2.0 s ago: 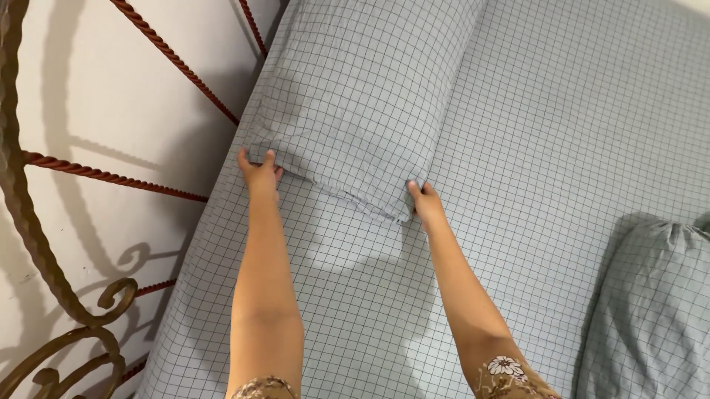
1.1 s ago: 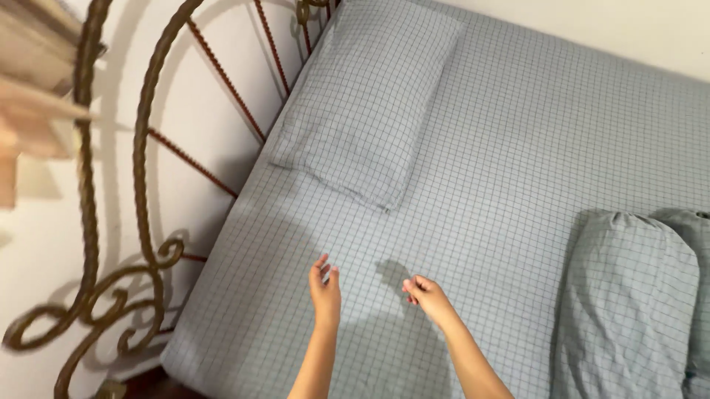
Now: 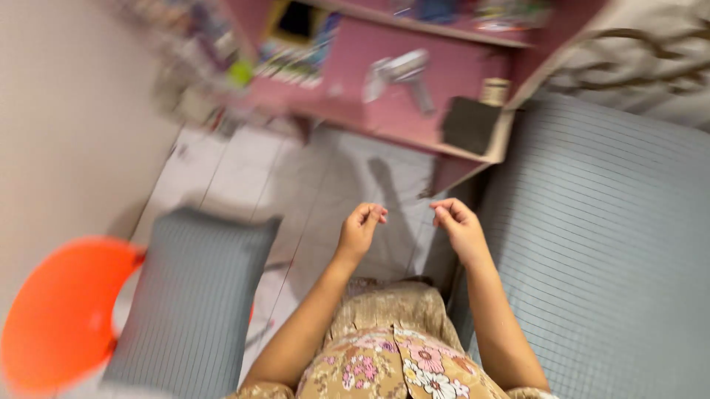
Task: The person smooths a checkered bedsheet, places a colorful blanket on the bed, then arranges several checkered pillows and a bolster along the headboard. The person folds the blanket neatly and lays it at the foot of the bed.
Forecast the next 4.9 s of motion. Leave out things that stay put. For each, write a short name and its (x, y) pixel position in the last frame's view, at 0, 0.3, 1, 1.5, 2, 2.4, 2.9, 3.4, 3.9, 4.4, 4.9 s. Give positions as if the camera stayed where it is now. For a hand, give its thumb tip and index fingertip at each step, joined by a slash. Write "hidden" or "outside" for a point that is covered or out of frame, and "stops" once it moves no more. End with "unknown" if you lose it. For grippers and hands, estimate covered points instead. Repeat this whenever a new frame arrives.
plump checkered pillow: (191, 310) (191, 310) (191, 310) (188, 305) (176, 292) (308, 240) (546, 291) outside (650, 280) stops
left hand: (377, 210)/(382, 215) (253, 266)/(259, 265) (222, 348)/(224, 345) (185, 366)/(190, 360) (130, 312)/(132, 300) (251, 241)/(275, 238) (469, 260)/(466, 258) (675, 218)/(680, 198) (553, 197)/(547, 177) (530, 176)/(519, 176) (518, 169)/(513, 161)
right hand: (438, 210)/(432, 209) (321, 226)/(317, 227) (255, 275)/(274, 271) (244, 275)/(260, 275) (260, 281)/(275, 276) (392, 273)/(385, 256) (557, 331)/(559, 311) outside (578, 339)/(550, 342) (569, 328)/(561, 348) (581, 349)/(564, 355)

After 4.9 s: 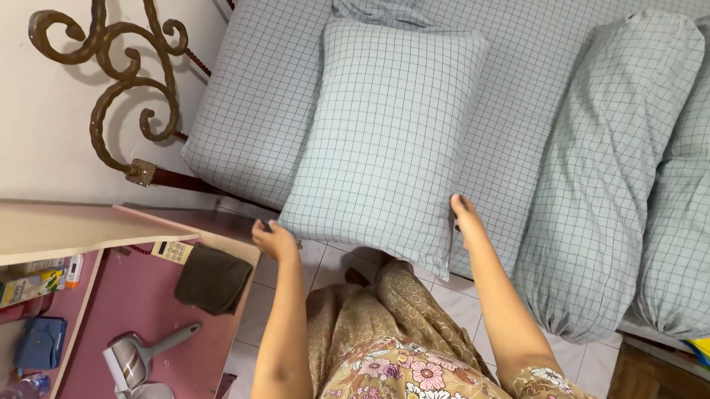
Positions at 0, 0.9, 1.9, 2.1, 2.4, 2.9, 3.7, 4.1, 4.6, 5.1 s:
plump checkered pillow: (386, 139) (397, 114) (398, 88) (394, 104) (377, 96) (318, 26) (318, 16) (301, 28) (319, 14) (317, 23)
left hand: (272, 221)/(264, 221) (338, 72)/(321, 83) (330, 69)/(323, 87) (319, 117)/(317, 135) (305, 103)/(305, 119) (261, 2)/(241, 3) (235, 6)/(240, 12) (202, 25)/(210, 30) outside (236, 65)/(212, 70)
right hand: (452, 196)/(457, 196) (466, 57)/(479, 78) (479, 94)/(470, 117) (460, 158)/(462, 176) (441, 156)/(450, 154) (385, 65)/(399, 65) (373, 67)/(376, 62) (369, 102)/(368, 99) (382, 63)/(383, 60) (373, 87)/(384, 100)

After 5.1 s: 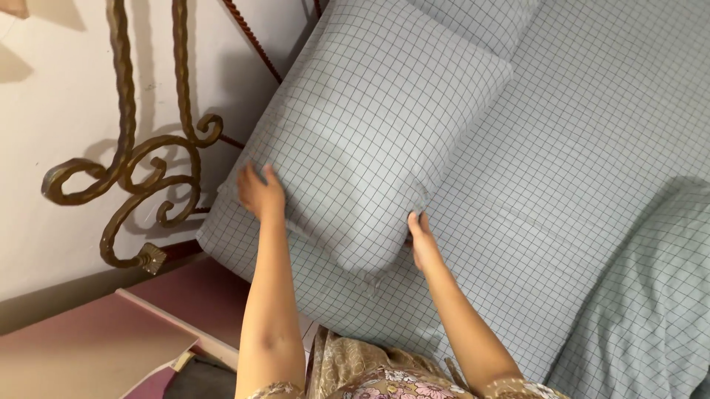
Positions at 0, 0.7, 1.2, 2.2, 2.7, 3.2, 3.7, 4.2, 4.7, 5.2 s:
soft checkered bolster: (655, 299) (655, 299) (655, 299) (570, 319) (545, 288) (560, 306) (542, 289) (545, 274) (688, 134) (653, 132)
left hand: (269, 165)/(244, 162) (258, 219)/(250, 214) (370, 336)/(373, 324) (544, 383)/(525, 346) (532, 389)/(525, 346) (512, 305)/(526, 295) (548, 341)/(567, 303) (501, 275)/(523, 257) (619, 104)/(665, 86) (592, 163)/(610, 126)
right hand: (412, 213)/(420, 212) (378, 272)/(384, 259) (480, 360)/(480, 347) outside (636, 327)/(657, 321) outside (667, 376)/(704, 347) (678, 334)/(682, 306) outside outside

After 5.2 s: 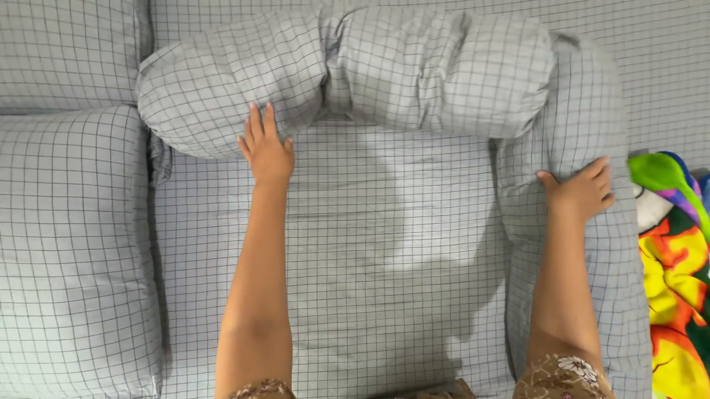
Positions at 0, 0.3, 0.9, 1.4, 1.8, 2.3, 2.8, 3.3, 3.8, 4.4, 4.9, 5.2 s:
soft checkered bolster: (344, 72) (340, 84) (340, 84) (340, 84) (340, 84) (344, 78) (377, 96) (375, 65) (362, 79) stops
checkered bolster: (577, 216) (603, 217) (415, 291) (396, 327) (394, 307) (398, 316) (398, 316) (398, 316) (398, 316) (398, 314) (387, 248) (372, 163)
left hand: (292, 143)/(269, 107) (327, 180)/(312, 150) (250, 294)/(228, 275) (273, 317)/(256, 302) (257, 285)/(248, 272) (246, 156)/(243, 158) (221, 117)/(224, 138) (167, 72)/(161, 64) (255, 216)/(245, 201) (272, 336)/(268, 333) (204, 267)/(204, 268) (244, 222)/(191, 221)
right hand: (544, 171)/(599, 159) (665, 198)/(680, 197) (439, 290)/(439, 282) (472, 332)/(481, 320) (477, 278)/(481, 277) (492, 109)/(514, 129) (574, 101)/(602, 98) (594, 54)/(613, 47) (492, 207)/(495, 185) (470, 291)/(478, 288) (494, 225)/(498, 227) (474, 203)/(508, 178)

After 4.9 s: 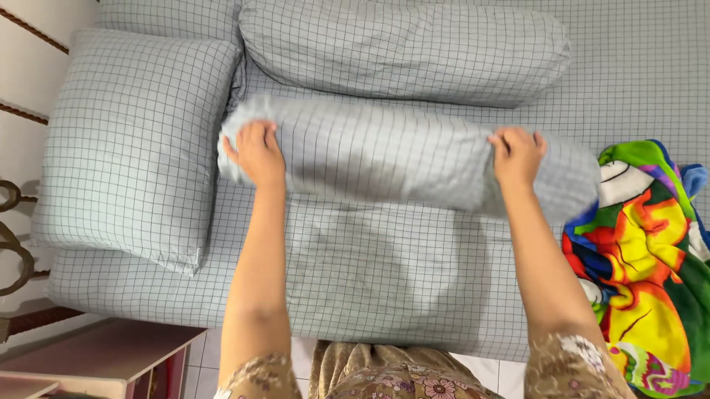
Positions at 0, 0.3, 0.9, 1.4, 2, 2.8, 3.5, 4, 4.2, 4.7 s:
checkered bolster: (405, 155) (400, 104) (391, 107) (381, 113) stops
colorful cartoon fleece blanket: (646, 266) (646, 266) (646, 266) (646, 266) (646, 266) (601, 254) (546, 253) (543, 273) (532, 274) (534, 281)
left hand: (271, 128)/(271, 128) (296, 128)/(257, 120) (310, 98)/(268, 116) (324, 170)/(294, 162) (472, 291)/(469, 278) (584, 314)/(565, 291) (521, 278)/(516, 258) (464, 300)/(456, 291) (471, 300)/(470, 293) (486, 321)/(484, 309)
right hand: (491, 137)/(494, 141) (479, 146)/(508, 125) (487, 137)/(522, 122) (514, 212)/(544, 196) (630, 319)/(701, 326) (613, 313)/(624, 306) (641, 320)/(660, 316) (694, 317)/outside (628, 361)/(628, 346) (602, 311)/(603, 298)

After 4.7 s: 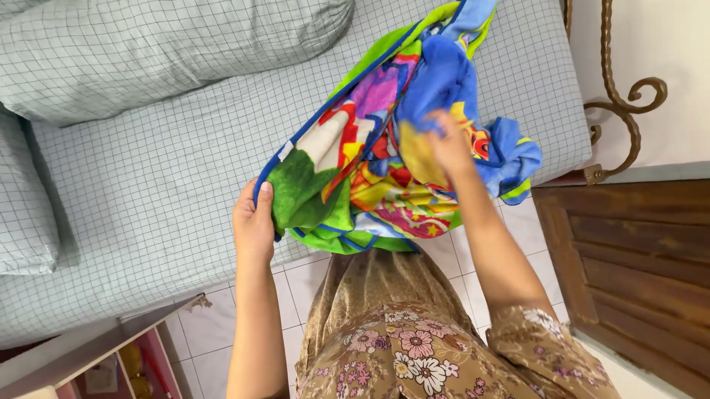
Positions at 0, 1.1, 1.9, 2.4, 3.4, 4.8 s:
colorful cartoon fleece blanket: (388, 144) (392, 161) (442, 123) (420, 126) (431, 117) (435, 123)
left hand: (265, 185)/(273, 177) (277, 197)/(285, 189) (304, 173)/(309, 165) (330, 167)/(333, 160) (382, 140)/(380, 121) (432, 164)/(444, 155)
right hand: (428, 140)/(424, 127) (436, 209)/(432, 198) (701, 43)/outside (443, 143)/(438, 110) (460, 154)/(450, 148) (575, 149)/(568, 143)

